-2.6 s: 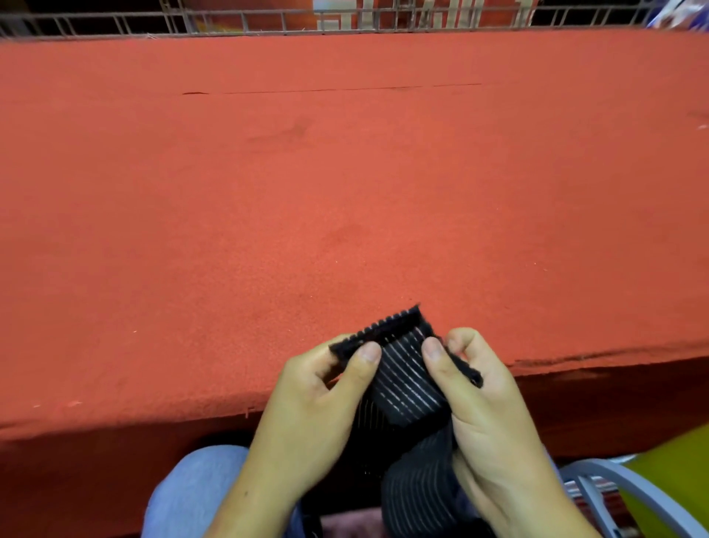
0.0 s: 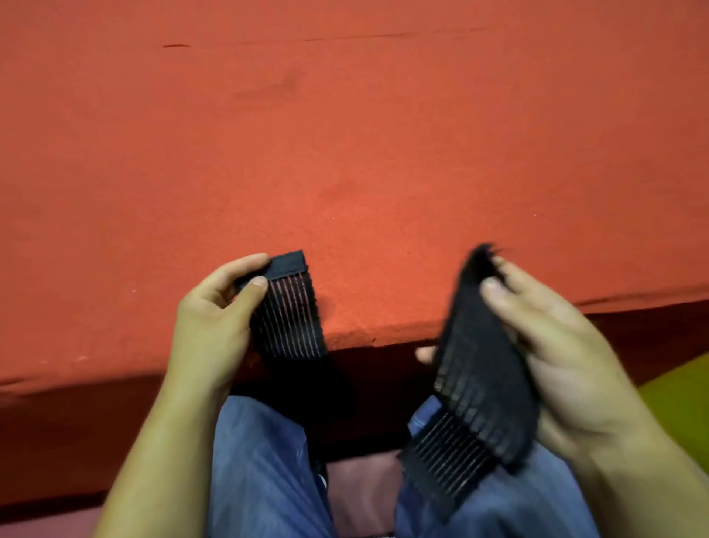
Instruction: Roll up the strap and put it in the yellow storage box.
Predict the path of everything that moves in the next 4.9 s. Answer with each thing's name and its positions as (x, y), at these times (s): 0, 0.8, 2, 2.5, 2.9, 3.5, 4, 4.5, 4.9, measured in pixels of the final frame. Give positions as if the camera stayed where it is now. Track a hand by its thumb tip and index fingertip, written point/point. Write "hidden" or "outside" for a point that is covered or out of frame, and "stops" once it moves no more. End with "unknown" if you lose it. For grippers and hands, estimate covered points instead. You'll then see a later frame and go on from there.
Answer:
black striped elastic strap: (476, 377) (374, 329) (390, 318) (393, 323) (386, 321) (387, 329) (382, 329) (387, 340) (386, 328)
left hand: (264, 278)/(270, 258) (357, 301)/(366, 268) (382, 311)/(398, 285) (365, 291)/(394, 276) (368, 290)/(389, 280) (373, 298)/(389, 274) (359, 307)/(377, 279) (351, 308)/(388, 293) (374, 307)/(379, 273)
right hand: (511, 290)/(493, 269) (403, 300)/(400, 296) (413, 288)/(414, 288) (415, 289)/(407, 286) (414, 294)/(399, 288) (415, 304)/(403, 288) (402, 311)/(392, 291) (412, 302)/(394, 278) (406, 312)/(399, 274)

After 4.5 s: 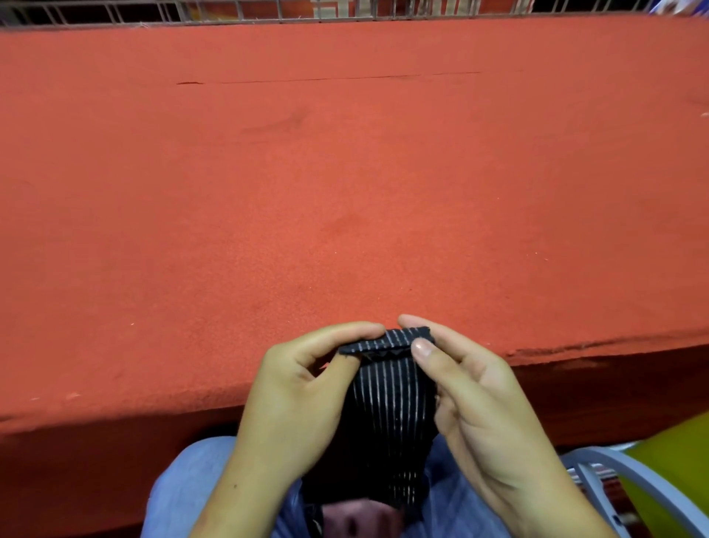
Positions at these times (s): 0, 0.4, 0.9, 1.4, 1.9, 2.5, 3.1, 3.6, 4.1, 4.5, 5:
black striped elastic strap: (389, 388) (388, 375) (389, 382) (395, 387) (394, 384) (401, 381) (403, 392) (401, 393) (405, 390) stops
left hand: (352, 351)/(390, 339) (375, 352)/(381, 317) (368, 353)/(381, 324) (375, 371)/(387, 343) (373, 363)/(378, 312) (374, 361)/(393, 331) (381, 363)/(388, 334) (374, 366)/(389, 340) (396, 362)/(390, 325) (383, 365)/(392, 335) (388, 361)/(372, 301)
right hand: (415, 349)/(396, 322) (408, 360)/(401, 319) (411, 354)/(401, 330) (408, 361)/(402, 332) (407, 350)/(386, 347) (410, 351)/(397, 349) (409, 361)/(402, 351) (411, 338)/(392, 354) (415, 359)/(405, 345) (417, 365)/(404, 344) (417, 332)/(404, 346)

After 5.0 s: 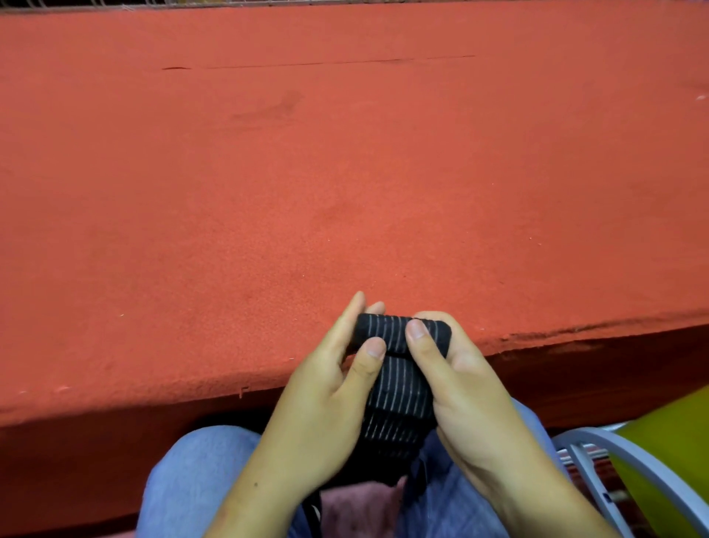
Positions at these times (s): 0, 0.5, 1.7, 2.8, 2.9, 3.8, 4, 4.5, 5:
black striped elastic strap: (399, 369) (396, 373) (394, 378) (396, 372) (394, 374) (397, 381) (398, 381) (395, 377) (404, 387)
left hand: (381, 345)/(365, 287) (364, 326)/(387, 302) (377, 351)/(384, 316) (372, 324)/(389, 320) (376, 336)/(387, 323) (383, 358)/(391, 330) (388, 345)/(385, 312) (364, 323)/(380, 294) (385, 357)/(397, 325)
right hand: (410, 317)/(398, 331) (406, 327)/(401, 329) (408, 341)/(393, 337) (403, 337)/(389, 340) (403, 341)/(390, 336) (407, 334)/(389, 345) (405, 340)/(390, 345) (401, 336)/(388, 336) (411, 337)/(401, 345)

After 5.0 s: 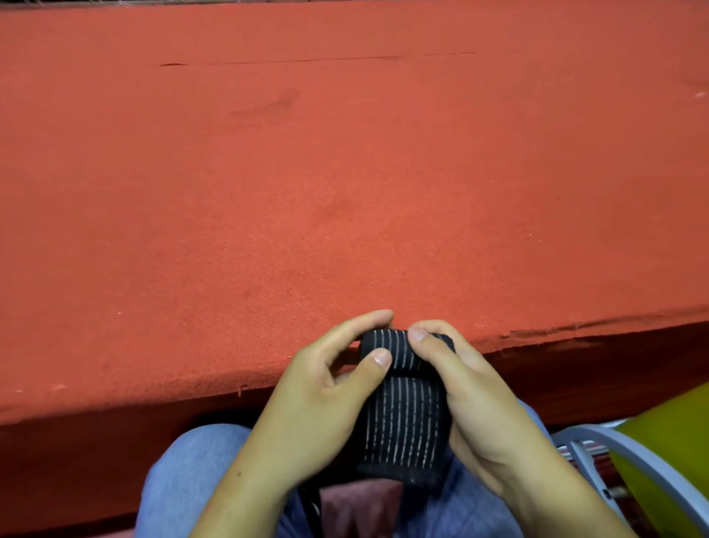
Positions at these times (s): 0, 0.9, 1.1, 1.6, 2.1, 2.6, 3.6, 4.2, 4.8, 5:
black striped elastic strap: (404, 385) (400, 389) (402, 385) (399, 384) (400, 376) (411, 372) (393, 366) (412, 373) (580, 418) outside
left hand: (385, 354)/(397, 323) (387, 341)/(395, 322) (389, 359)/(401, 336) (379, 354)/(394, 342) (381, 340)/(380, 292) (422, 428)/(422, 350) (410, 391)/(394, 335) (399, 369)/(405, 341) (567, 412)/(583, 325) outside
right hand: (411, 334)/(400, 342) (396, 335)/(395, 342) (405, 328)/(382, 339) (401, 357)/(395, 350) (398, 334)/(394, 339) (411, 333)/(399, 346) (403, 331)/(374, 358) (406, 375)/(408, 364) (564, 443)/(558, 389) outside/(708, 431)

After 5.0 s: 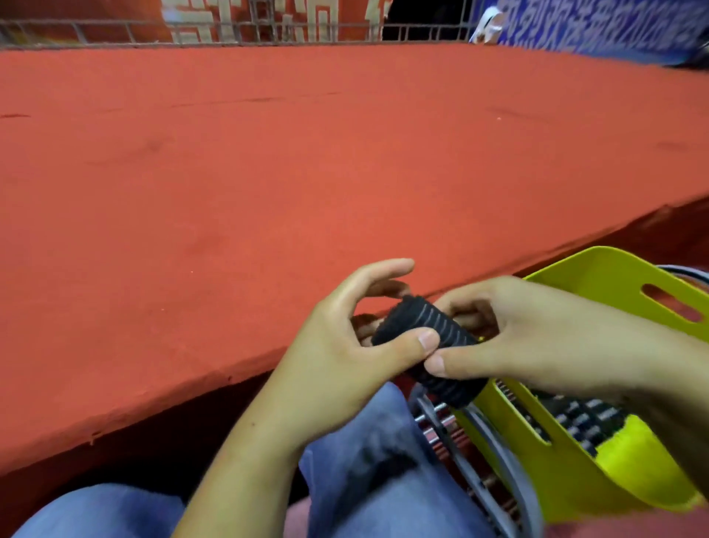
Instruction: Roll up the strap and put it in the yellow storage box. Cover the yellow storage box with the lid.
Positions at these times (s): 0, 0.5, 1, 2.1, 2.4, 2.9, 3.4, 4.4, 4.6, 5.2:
black striped elastic strap: (432, 348) (619, 342) (654, 281) (552, 318) (548, 320) (546, 319) (546, 320) (570, 326) stops
left hand: (427, 338)/(418, 268) (519, 355)/(527, 336) (511, 345)/(524, 333) (529, 346)/(528, 339) (528, 345)/(529, 340) (521, 350)/(535, 340) (517, 351)/(532, 339) (585, 299)/(597, 301) (583, 301)/(595, 304) (572, 303)/(585, 309)
right hand: (426, 364)/(414, 348) (624, 369)/(597, 353) (641, 284)/(651, 291) (547, 333)/(577, 321) (539, 335)/(572, 327) (547, 340)/(566, 313) (547, 335)/(565, 318) outside outside outside

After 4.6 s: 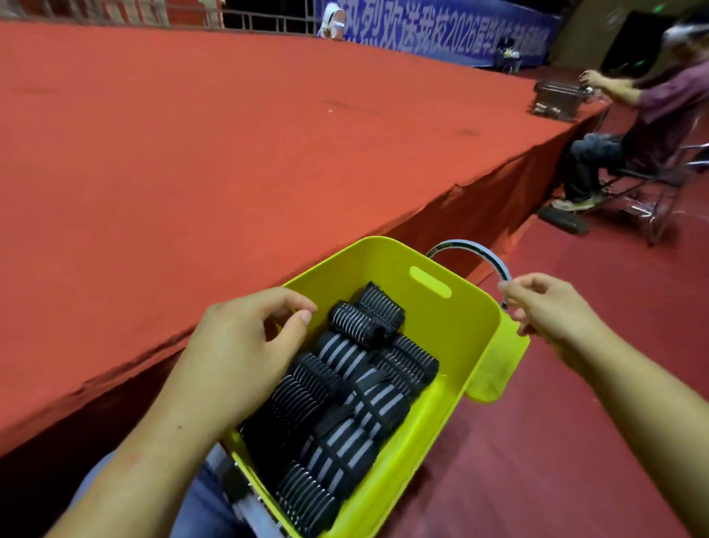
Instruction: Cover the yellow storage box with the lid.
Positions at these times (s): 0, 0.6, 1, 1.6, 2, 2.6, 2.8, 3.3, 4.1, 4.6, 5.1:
yellow plastic lid: (500, 359) (499, 344) (501, 294) (456, 83) (309, 290) (353, 369) (358, 364) (365, 368) (363, 370) (360, 371) (349, 343)
left hand: (307, 316)/(317, 317) (302, 318)/(311, 324) (309, 321)/(316, 324) (245, 279)/(253, 263) (115, 270)/(115, 238) (188, 357)/(209, 359) (197, 345)/(213, 348) (221, 323)/(223, 332) (260, 304)/(265, 303) (258, 307)/(260, 302) (444, 537)/(410, 424)
right hand: (498, 285)/(502, 296) (495, 356)/(491, 358) (526, 324)/(513, 318) (556, 134)/(552, 118) (435, 188)/(411, 192) (417, 252)/(416, 267) (425, 252)/(423, 262) (437, 263)/(435, 275) (401, 241)/(418, 271) (368, 234)/(381, 259) (432, 279)/(447, 282)

